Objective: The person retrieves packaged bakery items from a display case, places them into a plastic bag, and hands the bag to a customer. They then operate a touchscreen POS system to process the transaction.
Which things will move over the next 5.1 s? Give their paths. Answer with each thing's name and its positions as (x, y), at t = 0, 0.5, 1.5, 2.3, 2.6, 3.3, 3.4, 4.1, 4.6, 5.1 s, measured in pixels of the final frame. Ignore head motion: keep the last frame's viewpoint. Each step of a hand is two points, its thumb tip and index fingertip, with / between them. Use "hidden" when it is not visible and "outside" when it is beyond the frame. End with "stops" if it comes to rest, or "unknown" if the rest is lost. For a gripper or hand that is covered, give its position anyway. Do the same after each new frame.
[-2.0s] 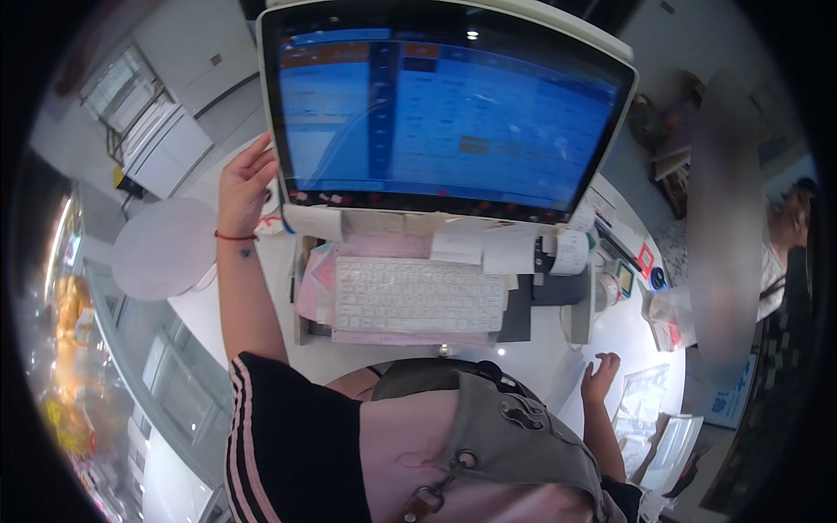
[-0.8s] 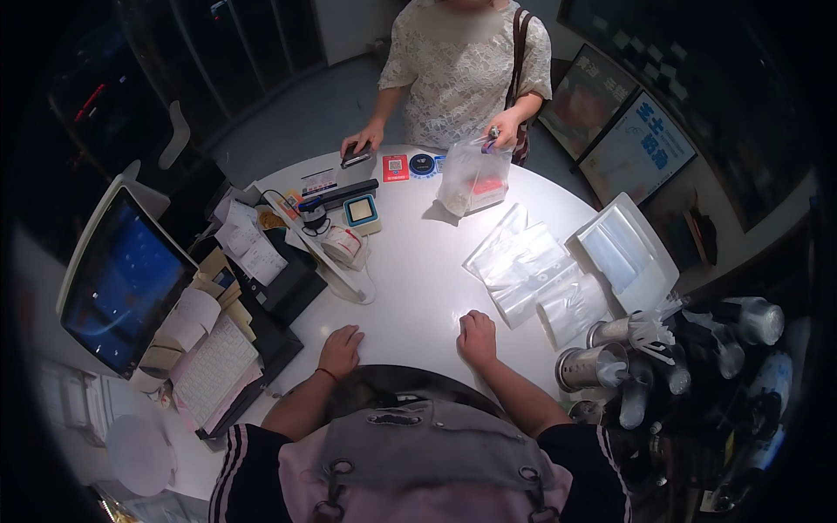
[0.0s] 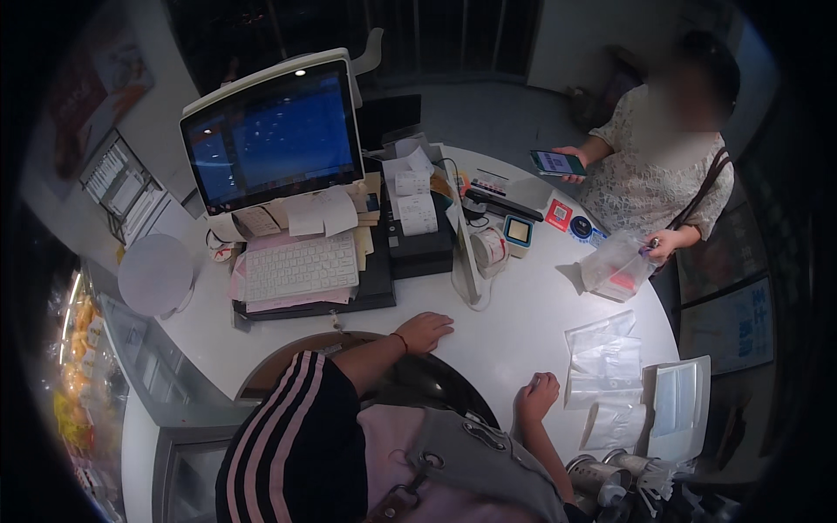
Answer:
left hand: (435, 339)/(451, 329) (438, 335)/(457, 320) (432, 339)/(449, 327) (391, 356)/(397, 343) (240, 342)/(225, 330) (234, 348)/(222, 339) (234, 348)/(222, 338) (235, 348)/(221, 339) (233, 349)/(219, 338) (229, 353)/(220, 343)
right hand: (534, 386)/(537, 376) (534, 385)/(540, 371) (521, 390)/(527, 372) (530, 391)/(539, 372) (535, 388)/(546, 370) (526, 390)/(548, 381) (525, 390)/(546, 382) (522, 393)/(544, 384) (519, 393)/(539, 382) (517, 410)/(533, 394)

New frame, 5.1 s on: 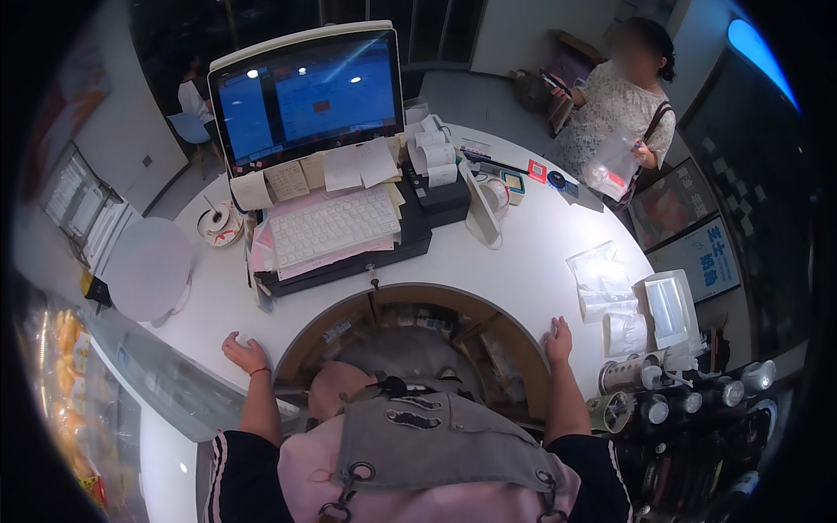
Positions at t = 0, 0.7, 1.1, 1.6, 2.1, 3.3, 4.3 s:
right hand: (544, 337)/(554, 321) (529, 347)/(538, 334) (485, 448)/(486, 439) (476, 464)/(476, 459) (440, 446)/(440, 441) outside unknown

